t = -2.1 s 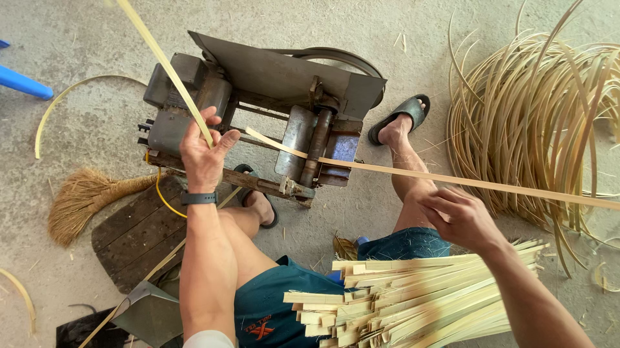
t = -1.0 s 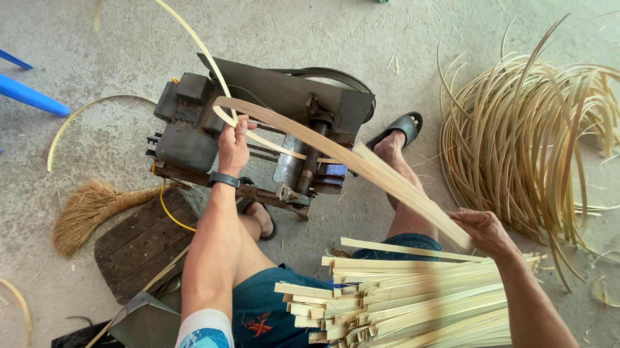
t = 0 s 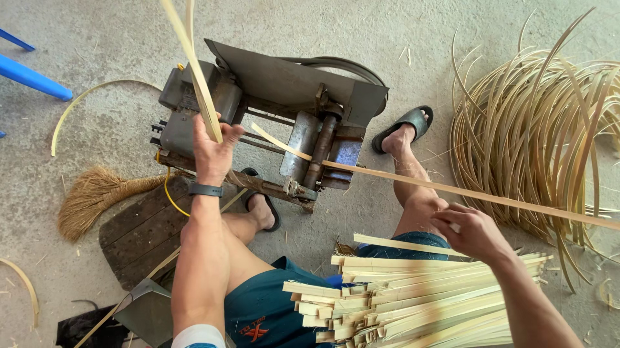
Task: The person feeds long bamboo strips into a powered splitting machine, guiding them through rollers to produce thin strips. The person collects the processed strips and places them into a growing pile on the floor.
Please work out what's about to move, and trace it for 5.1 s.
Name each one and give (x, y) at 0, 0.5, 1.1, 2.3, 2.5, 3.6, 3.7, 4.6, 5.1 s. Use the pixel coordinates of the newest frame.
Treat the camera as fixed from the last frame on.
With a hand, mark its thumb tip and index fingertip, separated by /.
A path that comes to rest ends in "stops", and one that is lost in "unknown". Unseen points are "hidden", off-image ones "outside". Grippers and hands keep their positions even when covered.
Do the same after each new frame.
bunch of curved bamboo strips: (199, 82) (210, 87) (203, 73) (216, 77) (211, 77) (182, 58) (192, 62) (222, 64) (212, 59)
long bamboo strip: (436, 186) (327, 167) (191, 88) hidden hidden hidden hidden hidden hidden
long bamboo strip: (417, 246) (453, 225) (483, 188) (364, 168) (278, 143) hidden hidden hidden hidden
long bamboo strip: hidden hidden hidden (440, 244) (460, 211) (442, 177) (433, 177) (258, 62) (326, 43)
long bamboo strip: hidden hidden hidden hidden hidden hidden hidden (489, 189) (449, 190)
left hand: (242, 128)/(219, 115) (248, 122)/(240, 117) (235, 111)/(235, 113) (245, 117)/(223, 110) (243, 111)/(224, 108) (217, 90)/(203, 91) (225, 103)/(205, 102) (243, 106)/(228, 106) (228, 90)/(216, 91)
right hand: (435, 223)/(434, 218) (463, 234)/(456, 225) (484, 193)/(487, 182) (457, 251)/(450, 249) (474, 227)/(468, 220) (430, 221)/(430, 219) (446, 234)/(438, 228) (503, 199)/(502, 190) (427, 205)/(430, 189)

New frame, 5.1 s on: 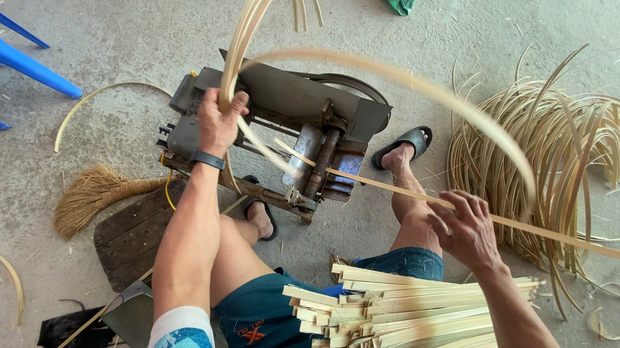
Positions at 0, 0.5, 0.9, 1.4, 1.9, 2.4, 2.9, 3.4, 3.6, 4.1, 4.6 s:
bunch of curved bamboo strips: (232, 66) (211, 59) (226, 65) (222, 60) (182, 40) (203, 69) (198, 81) (207, 81) (217, 77) (228, 65) (202, 50)
long bamboo strip: (450, 206) (390, 194) (257, 138) (303, 20) hidden hidden hidden hidden hidden hidden hidden
long bamboo strip: hidden hidden hidden (428, 272) (476, 216) (464, 210) (442, 193) (308, 161) (260, 132) (326, 86) hidden
long bamboo strip: hidden hidden hidden hidden hidden hidden (424, 266) (468, 217) (483, 210) (486, 217) (440, 202)
left hand: (245, 96)/(232, 95) (247, 105)/(221, 86) (245, 104)/(238, 102) (235, 92)/(231, 98) (203, 59)/(193, 76) (224, 93)/(214, 100) (241, 124)/(214, 104) (264, 126)/(230, 105) (260, 117)/(237, 106) (257, 103)/(239, 94) (227, 80)/(215, 73)
right hand: (429, 219)/(432, 204) (452, 262)/(443, 244) (454, 278)/(445, 266) (454, 277)/(445, 271) (444, 208)/(442, 202) (402, 197)/(401, 190) (434, 260)/(431, 249) (486, 226)/(483, 221) (489, 209)/(488, 201) (437, 205)/(437, 199) (428, 242)/(437, 248)

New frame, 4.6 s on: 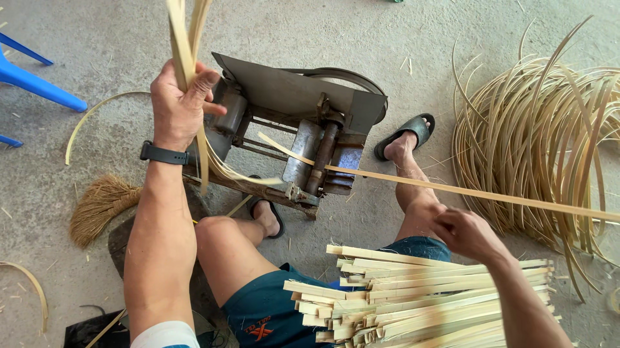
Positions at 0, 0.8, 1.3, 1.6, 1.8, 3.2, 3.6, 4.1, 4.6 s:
bunch of curved bamboo strips: (184, 48) (218, 66) (191, 49) (154, 32) (148, 37) (215, 51) (153, 20) (156, 58) (141, 71)
long bamboo strip: (441, 188) (260, 134) (286, 81) hidden hidden hidden hidden hidden hidden
long bamboo strip: hidden (459, 211) (493, 181) (474, 193) (460, 188) (236, 113) hidden hidden hidden
long bamboo strip: hidden (425, 209) (425, 209) (425, 209) (425, 209) (497, 201) (468, 198) (414, 203) (271, 152)
left hand: (211, 76)/(201, 71) (240, 106)/(224, 103) (215, 83)/(203, 77) (184, 49)/(170, 47) (181, 57)/(166, 59) (234, 87)/(218, 76) (186, 36)/(160, 28) (199, 99)/(173, 90) (177, 114)/(166, 110)
right hand: (431, 228)/(440, 234) (475, 221)/(469, 217) (520, 171)/(504, 165) (404, 178)/(409, 179) (406, 173)/(409, 169) (502, 208)/(503, 197) (430, 196)/(427, 179) (341, 178)/(338, 159) (279, 156)/(289, 127)

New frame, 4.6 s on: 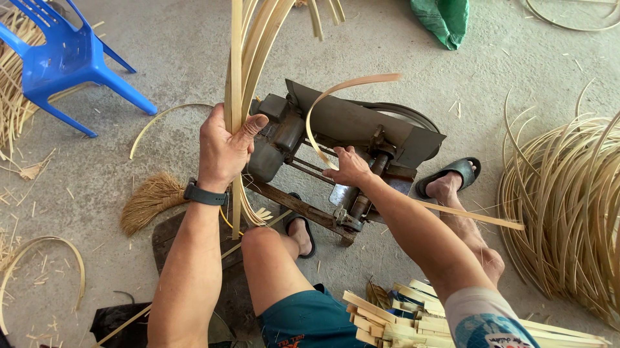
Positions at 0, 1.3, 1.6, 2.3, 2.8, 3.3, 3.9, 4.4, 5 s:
long bamboo strip: hidden hidden hidden (486, 295) (497, 285) (539, 258) (489, 242) (397, 213) (333, 129)
long bamboo strip: hidden hidden hidden hidden hidden hidden hidden (478, 307) (518, 265)
left hand: (264, 122)/(249, 117) outside outside (399, 296)/(392, 283) (442, 272)/(425, 264) (332, 185)/(331, 184) (326, 173)/(319, 167) (316, 161)/(317, 156) (314, 160)/(315, 154)

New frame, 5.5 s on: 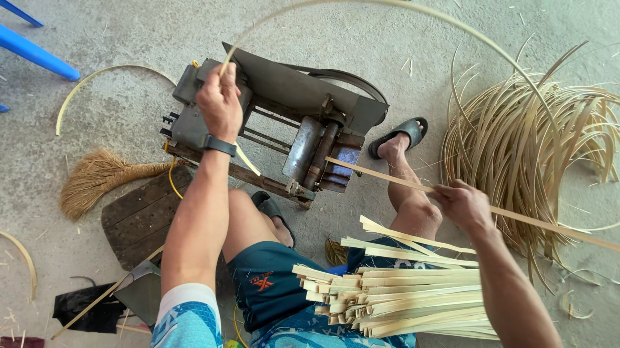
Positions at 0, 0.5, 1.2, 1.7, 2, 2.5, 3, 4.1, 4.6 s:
bunch of curved bamboo strips: hidden hidden hidden hidden (165, 49) (222, 72) (237, 70) (211, 57) (213, 57)
long bamboo strip: (339, 2) (234, 62) (219, 58) (210, 49) hidden hidden hidden hidden hidden
long bamboo strip: (470, 203) (435, 203) (242, 122) (306, 42) hidden hidden hidden hidden hidden
long bamboo strip: (436, 243) (436, 243) (475, 211) (468, 205) (449, 206) (355, 171) (255, 76) hidden hidden
long bamboo strip: hidden hidden hidden hidden hidden (430, 249) (549, 163) (433, 187) (310, 155)
long bamboo strip: hidden hidden hidden hidden hidden hidden (415, 238) (415, 238) (462, 192)
left hand: (232, 71)/(235, 73) (256, 120)/(240, 116) (253, 111)/(255, 115) (229, 86)/(235, 93) (200, 55)/(191, 64) (251, 109)/(227, 96) (249, 106)/(238, 101) (246, 107)/(217, 89) (246, 91)/(221, 85)
right hand: (432, 196)/(434, 189) (442, 244)/(438, 237) (480, 219)/(477, 208) (442, 203)/(443, 191) (440, 225)/(440, 217) (440, 253)/(437, 247) (511, 212)/(509, 208) (444, 244)/(444, 235) (479, 218)/(476, 210)

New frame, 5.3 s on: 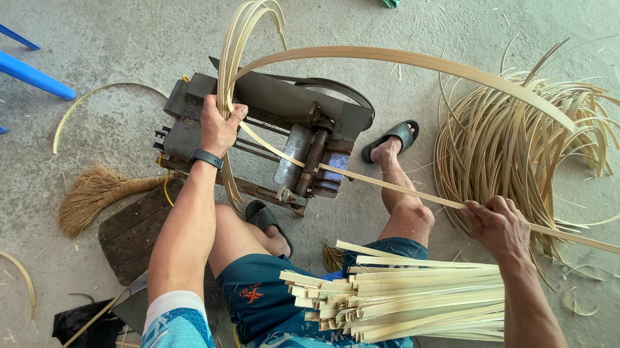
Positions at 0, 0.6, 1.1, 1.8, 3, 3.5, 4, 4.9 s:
bunch of curved bamboo strips: (227, 77) (200, 60) (226, 74) (223, 60) (208, 66) (227, 73) (204, 40) (190, 71)
long bamboo strip: (470, 208) (435, 208) (298, 165) (282, 77) hidden hidden hidden hidden
long bamboo strip: hidden hidden (430, 240) (471, 206) (304, 166) (245, 103) (316, 35) hidden
long bamboo strip: hidden hidden hidden (424, 239) (448, 217) (517, 200) (482, 225) (402, 192)
left hand: (244, 107)/(227, 102) (233, 95)/(205, 89) (257, 122)/(232, 101) (244, 95)/(219, 89) (246, 130)/(215, 92) (246, 117)/(226, 101) (227, 66)/(208, 58) (229, 125)/(202, 91)
right hand: (463, 213)/(468, 207) (431, 241)/(428, 237) (447, 251)/(440, 243) (464, 208)/(465, 200) (456, 234)/(454, 226) (536, 224)/(539, 221) (495, 233)/(502, 230) (434, 272)/(428, 264)

